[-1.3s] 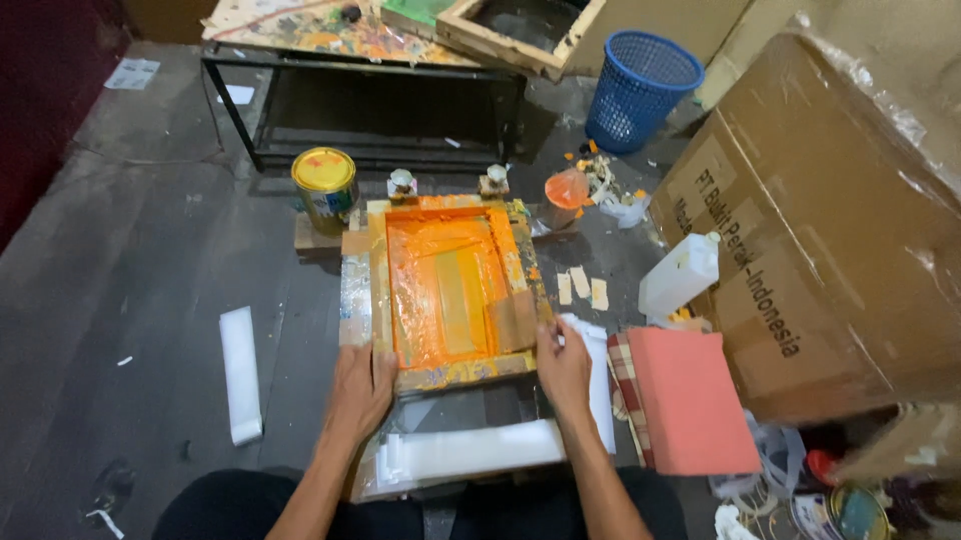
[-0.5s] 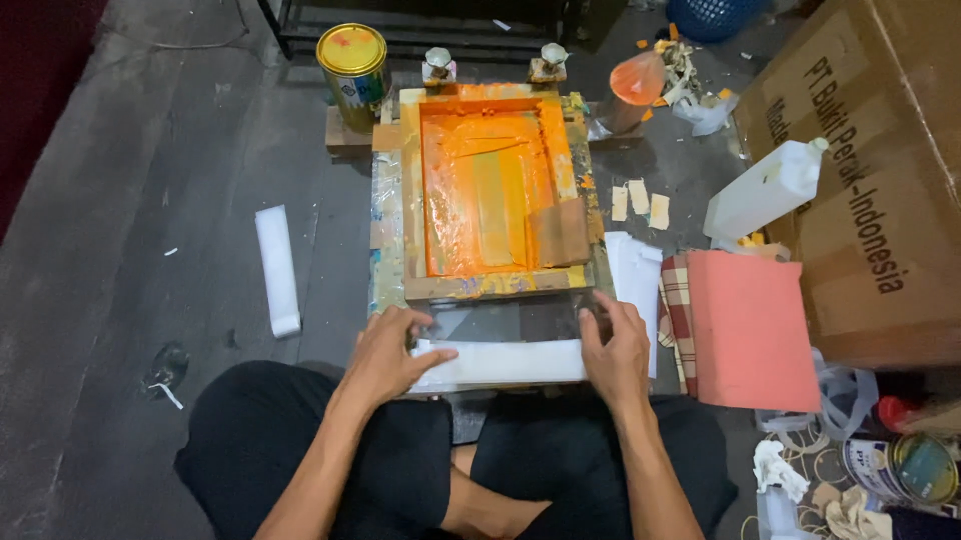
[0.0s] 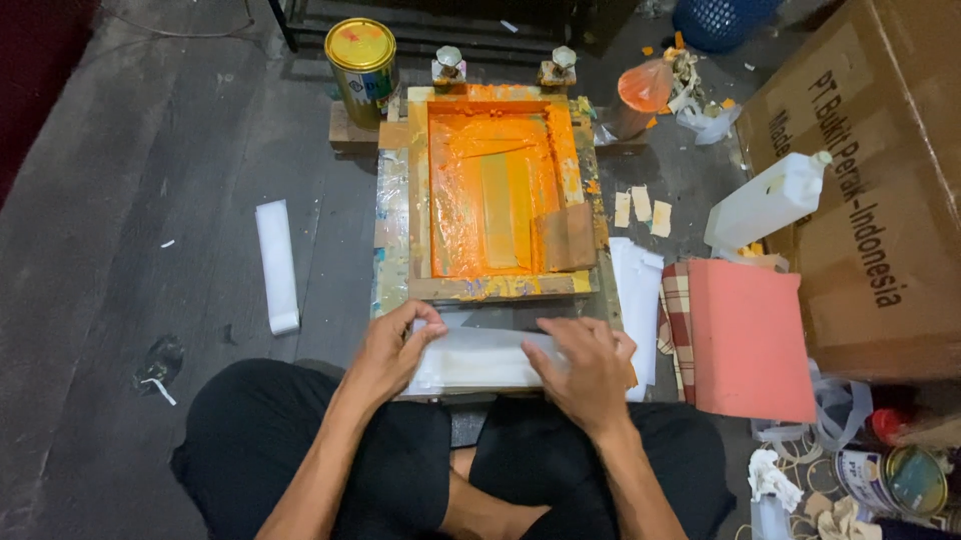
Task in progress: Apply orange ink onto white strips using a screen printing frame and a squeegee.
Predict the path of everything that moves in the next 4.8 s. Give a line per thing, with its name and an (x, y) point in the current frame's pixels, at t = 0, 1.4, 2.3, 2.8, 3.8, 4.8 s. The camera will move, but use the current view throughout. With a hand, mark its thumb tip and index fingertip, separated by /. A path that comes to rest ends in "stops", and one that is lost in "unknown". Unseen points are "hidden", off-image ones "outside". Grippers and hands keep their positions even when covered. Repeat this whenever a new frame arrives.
wooden screen printing frame with orange ink: (500, 192) (500, 192) (505, 168) (506, 118) (513, 96) (510, 94)
translucent white strip: (488, 354) (516, 278) (540, 346) (515, 271) (506, 237) (502, 227)
left hand: (445, 326)/(445, 323) (419, 309)/(414, 293) (428, 267)/(403, 232) (418, 169)/(392, 149) (412, 125)/(394, 120) (412, 117)/(396, 114)
right hand: (526, 344)/(537, 325) (517, 288)/(517, 273) (553, 347)/(544, 336) (541, 335)/(546, 312) (507, 334)/(502, 313) (502, 320)/(496, 297)

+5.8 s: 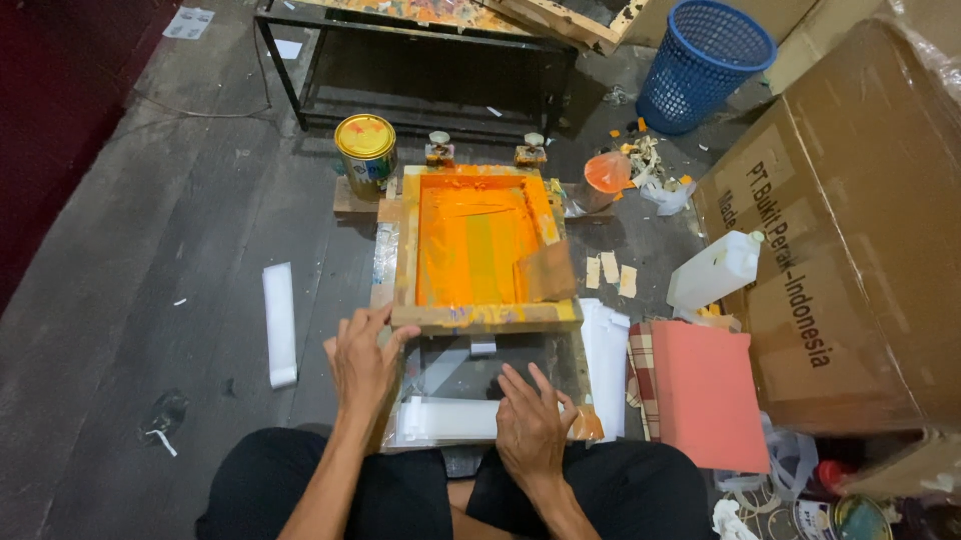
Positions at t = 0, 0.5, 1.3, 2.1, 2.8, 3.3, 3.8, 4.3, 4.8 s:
wooden squeegee: (547, 273) (547, 273) (498, 240) (463, 252) (469, 214) (468, 219) (464, 308) (479, 221) (473, 240)
left hand: (416, 331)/(393, 303) (417, 359)/(402, 333) (421, 282)/(405, 274) (419, 271)/(404, 271) (411, 279)/(406, 275) (410, 283)/(406, 273) stops
right hand: (507, 400)/(498, 380) (507, 398)/(497, 377) (507, 282)/(512, 272) (488, 285)/(477, 292) (490, 249)/(474, 239) (484, 253)/(473, 243) (492, 329)/(484, 336) (496, 248)/(480, 244) (483, 267)/(471, 266)

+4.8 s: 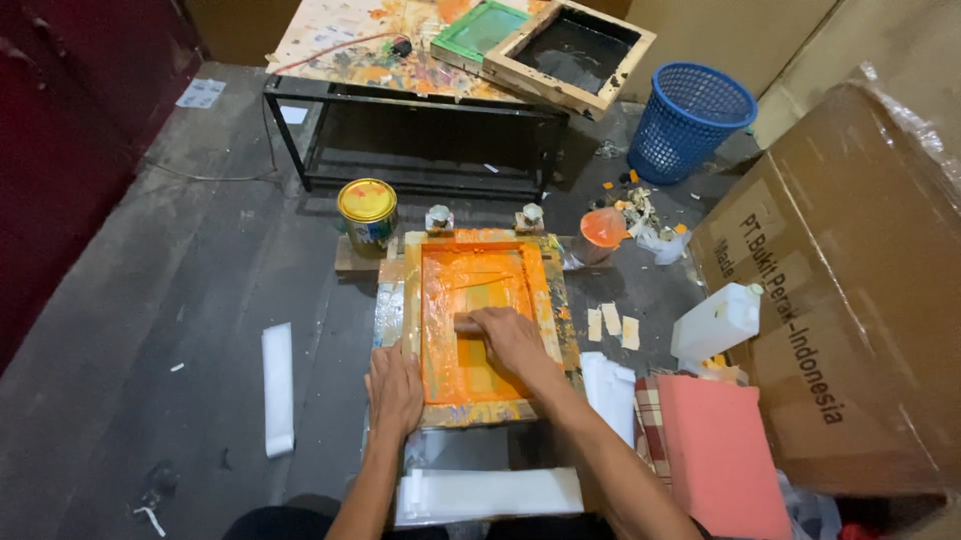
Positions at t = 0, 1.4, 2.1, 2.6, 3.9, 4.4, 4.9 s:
wooden squeegee: (476, 322) (475, 326) (476, 368) (474, 308) (474, 316) (478, 398) (475, 302)
right hand: (485, 330)/(473, 329) (490, 332)/(474, 332) (491, 378)/(469, 375) (485, 315)/(468, 310) (486, 327)/(469, 318) (491, 402)/(476, 400) (486, 311)/(468, 302)

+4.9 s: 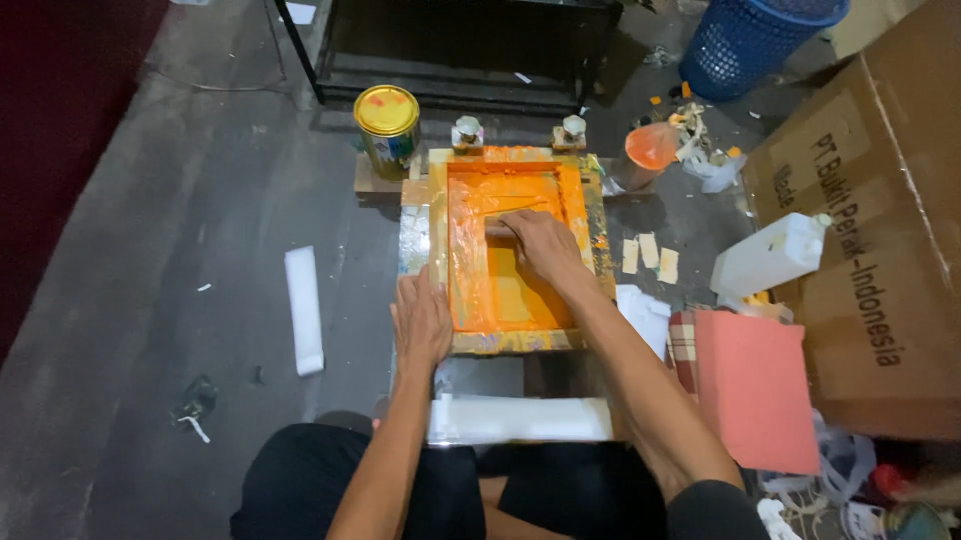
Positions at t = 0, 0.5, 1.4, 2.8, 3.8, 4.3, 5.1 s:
wooden squeegee: (508, 226) (507, 296) (493, 231) (498, 233) (511, 228) (509, 295) (503, 220)
right hand: (519, 236)/(499, 226) (521, 300)/(505, 293) (515, 238)/(494, 225) (518, 248)/(500, 233) (524, 236)/(508, 228) (522, 297)/(508, 294) (520, 232)/(498, 224)

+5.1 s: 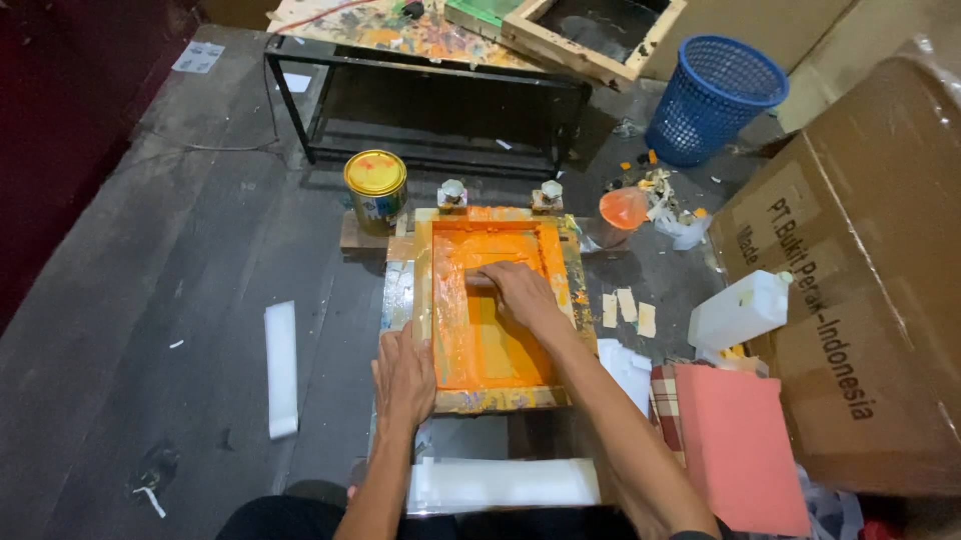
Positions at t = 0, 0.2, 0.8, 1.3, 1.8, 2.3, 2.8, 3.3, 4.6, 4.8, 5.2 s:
wooden screen printing frame with orange ink: (493, 306) (493, 306) (493, 306) (493, 306) (493, 306) (497, 317) (497, 307) (505, 289) (504, 278) stops
wooden squeegee: (486, 279) (484, 296) (549, 368) (598, 356) (605, 379) (600, 328) stops
translucent white strip: hidden hidden hidden hidden hidden hidden (506, 406) (506, 406) (450, 428) stops
left hand: (424, 340)/(414, 326) (423, 340)/(414, 327) (425, 341)/(412, 326) (428, 338)/(413, 326) (423, 357)/(410, 344) (425, 412)/(414, 363) (414, 396)/(402, 355) (422, 365)/(401, 333) (420, 343)/(400, 317) stops
right hand: (503, 288)/(482, 280) (499, 306)/(481, 301) (508, 361)/(507, 339) (552, 345)/(576, 315) (558, 358)/(590, 331) (580, 388)/(584, 369) (604, 382)/(604, 362) (623, 366)/(623, 344) (501, 430)/(515, 409) (502, 428)/(511, 425) (509, 431)/(509, 407)

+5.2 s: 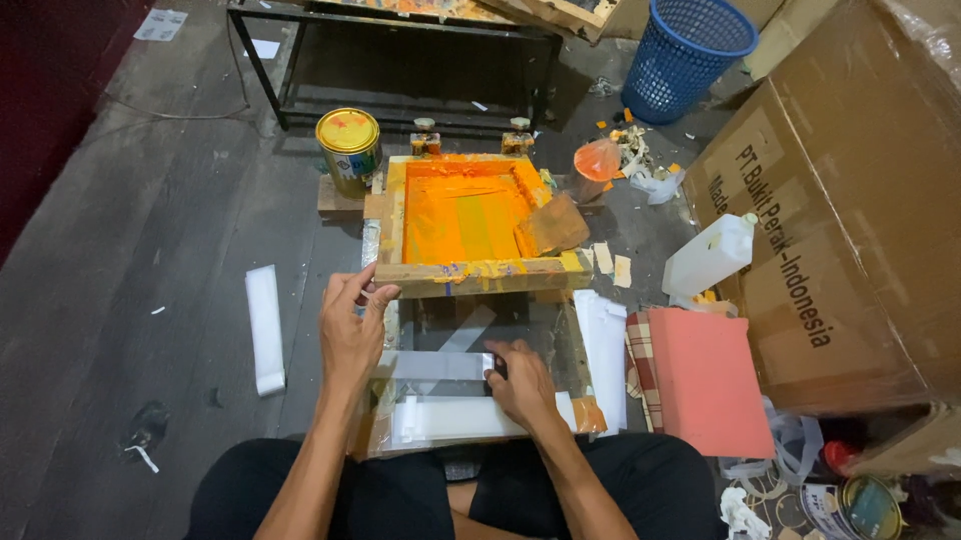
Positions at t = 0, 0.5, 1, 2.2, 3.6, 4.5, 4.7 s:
wooden screen printing frame with orange ink: (478, 222) (477, 224) (472, 234) (469, 253) stops
translucent white strip: (432, 366) (432, 364) (438, 383) (351, 293) (266, 322) stops
left hand: (394, 285)/(376, 264) (395, 288)/(375, 267) (395, 315)/(380, 281) (323, 337)/(319, 330) (275, 368)/(267, 355) stops
right hand: (489, 373)/(489, 351) (492, 374)/(489, 363) (491, 377)/(486, 372) (439, 282)/(431, 276) (304, 355)/(309, 357) (298, 365)/(303, 368) (293, 366)/(297, 367)

